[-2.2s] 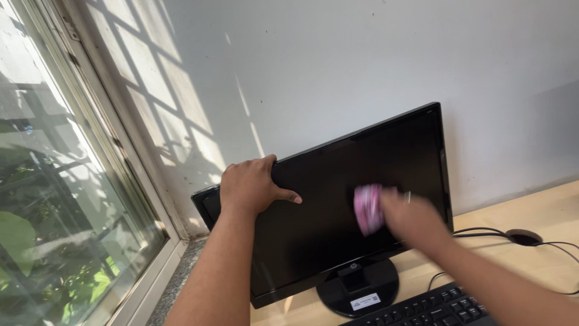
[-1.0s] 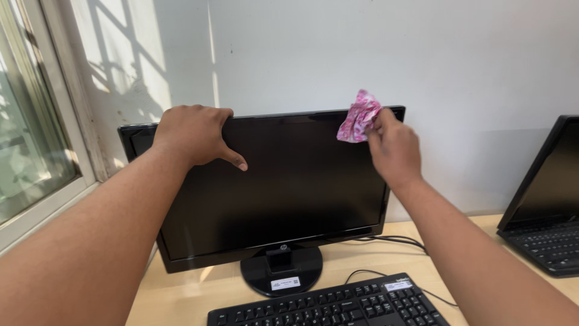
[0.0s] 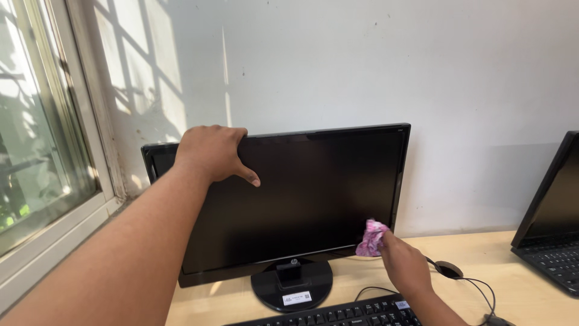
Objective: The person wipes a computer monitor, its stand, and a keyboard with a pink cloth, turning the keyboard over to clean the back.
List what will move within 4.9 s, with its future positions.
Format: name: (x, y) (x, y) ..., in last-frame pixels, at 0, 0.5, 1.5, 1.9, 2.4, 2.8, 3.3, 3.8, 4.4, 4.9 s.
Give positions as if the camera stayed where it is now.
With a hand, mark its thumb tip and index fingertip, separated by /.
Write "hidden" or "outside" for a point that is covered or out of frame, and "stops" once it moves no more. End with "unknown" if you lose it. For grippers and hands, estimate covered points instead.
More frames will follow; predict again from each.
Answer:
pink patterned cloth: (372, 238) (387, 179) (266, 143) (298, 141) (338, 134) (261, 142) (410, 137) (281, 140) hidden hidden
left hand: (259, 192)/(231, 149) (261, 194)/(235, 150) (263, 193)/(237, 154) (262, 193)/(233, 155) (260, 191)/(229, 160) (258, 189)/(228, 160) (259, 190)/(227, 162) (260, 190)/(230, 163) stops
right hand: (383, 240)/(385, 234) (394, 191)/(399, 180) (253, 152)/(270, 130) (289, 149)/(301, 130) (322, 140)/(347, 134) (240, 143)/(264, 135) (422, 112)/(417, 130) (274, 116)/(270, 121) (383, 119)/(390, 135) (274, 127)/(307, 150)

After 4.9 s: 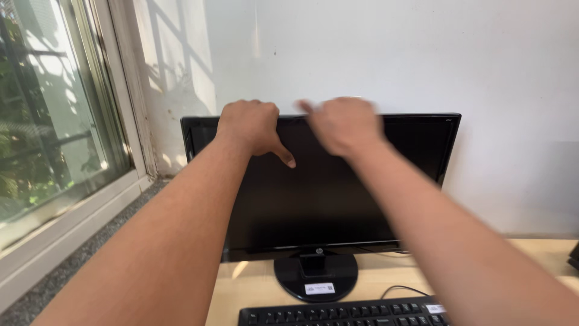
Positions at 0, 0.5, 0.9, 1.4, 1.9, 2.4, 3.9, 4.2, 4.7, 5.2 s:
left hand: (289, 171)/(261, 140) (289, 172)/(259, 137) (288, 172)/(259, 139) (290, 172)/(265, 134) (290, 171)/(261, 138) (292, 169)/(272, 134) (303, 117)/(289, 125) (363, 118)/(364, 100) (246, 109)/(235, 130) (316, 133)/(316, 138)
right hand: (305, 106)/(337, 132) (375, 103)/(391, 123) (366, 106)/(388, 133) (293, 109)/(323, 130) (373, 101)/(394, 133) (278, 108)/(311, 129) (376, 111)/(377, 111) (381, 118)/(378, 121) (366, 113)/(371, 123) (362, 126)/(359, 126)

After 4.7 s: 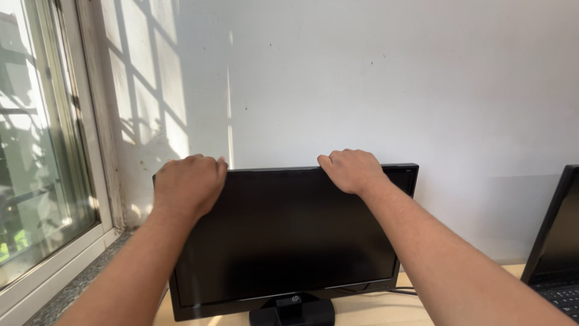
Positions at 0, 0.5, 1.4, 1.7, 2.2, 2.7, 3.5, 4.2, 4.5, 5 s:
pink patterned cloth: hidden hidden hidden hidden (182, 294) (180, 178) (247, 171) (305, 164) (317, 167) (320, 165)
left hand: (217, 162)/(206, 181) (285, 182)/(285, 186) (297, 172)/(296, 175) (169, 162)/(163, 180) (160, 275)/(179, 284) (205, 166)/(168, 171) (323, 138)/(278, 110) (294, 161)/(305, 152) (319, 171)/(317, 135) (276, 181)/(240, 174)
right hand: (332, 161)/(337, 169) (329, 172)/(327, 172) (340, 163)/(338, 163) (339, 163)/(335, 162) (345, 158)/(348, 165) (338, 162)/(337, 164) (319, 152)/(345, 181) (316, 156)/(325, 170) (320, 159)/(322, 170) (335, 162)/(336, 154)

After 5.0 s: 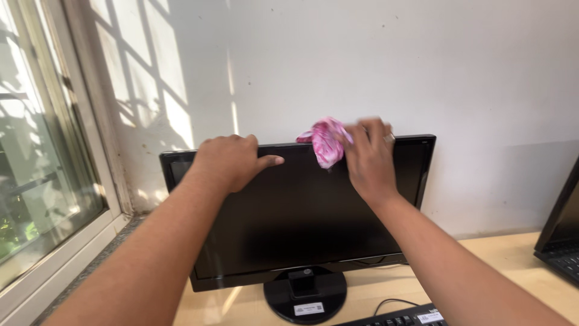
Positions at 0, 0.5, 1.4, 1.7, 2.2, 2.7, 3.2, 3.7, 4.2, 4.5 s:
pink patterned cloth: (327, 141) (289, 280) (295, 278) (295, 166) (271, 251) (225, 297) (107, 198) (231, 300) (252, 226) (302, 256)
left hand: (281, 160)/(245, 155) (301, 158)/(262, 156) (300, 149)/(268, 146) (289, 156)/(290, 143) (300, 151)/(267, 150) (296, 155)/(283, 139) (304, 162)/(284, 151) (301, 156)/(281, 142) (298, 153)/(273, 154) (299, 152)/(269, 154)
right hand: (342, 138)/(344, 129) (324, 279)/(309, 276) (318, 270)/(315, 265) (326, 184)/(325, 184) (301, 249)/(300, 247) (265, 301)/(261, 289) (194, 219)/(192, 207) (259, 297)/(250, 276) (283, 242)/(285, 224) (324, 255)/(323, 244)

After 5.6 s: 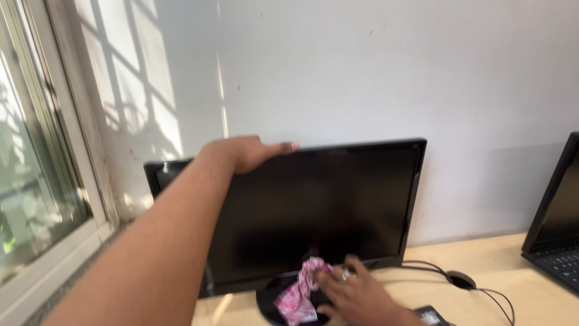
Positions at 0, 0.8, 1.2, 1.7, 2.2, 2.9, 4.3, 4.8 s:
pink patterned cloth: (300, 292) (233, 273) (222, 274) (243, 194) (298, 186) (346, 168) (300, 279) (242, 312)
left hand: (297, 148)/(265, 152) (298, 149)/(273, 164) (297, 149)/(274, 157) (295, 146)/(276, 160) (296, 155)/(272, 157) (292, 149)/(269, 144) (299, 151)/(262, 157) (301, 151)/(263, 157)
right hand: (326, 294)/(326, 279) (255, 280)/(250, 258) (234, 301)/(226, 273) (265, 221)/(264, 198) (327, 202)/(325, 176) (364, 205)/(369, 172) (330, 280)/(321, 266) (273, 312)/(270, 307)

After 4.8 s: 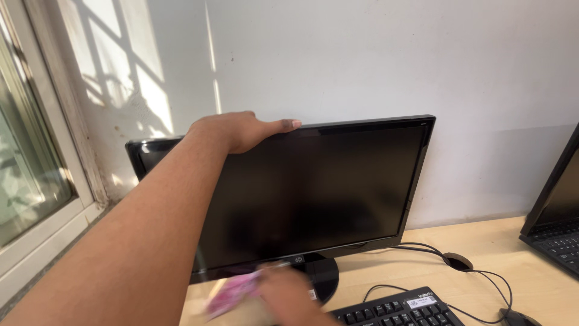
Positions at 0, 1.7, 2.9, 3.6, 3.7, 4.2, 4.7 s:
pink patterned cloth: (235, 292) (309, 281) (313, 274) (300, 264) (298, 266) (274, 271) (268, 286)
left hand: (300, 127)/(259, 135) (292, 193)/(272, 166) (253, 295)/(244, 296) (252, 289)/(241, 313) (250, 286)/(239, 310) (249, 284)/(240, 307) (241, 279)/(239, 306)
right hand: (267, 292)/(264, 287) (293, 305)/(322, 295) (293, 306)/(319, 280) (282, 291)/(312, 257) (281, 309)/(309, 267) (255, 309)/(285, 268) outside/(284, 313)

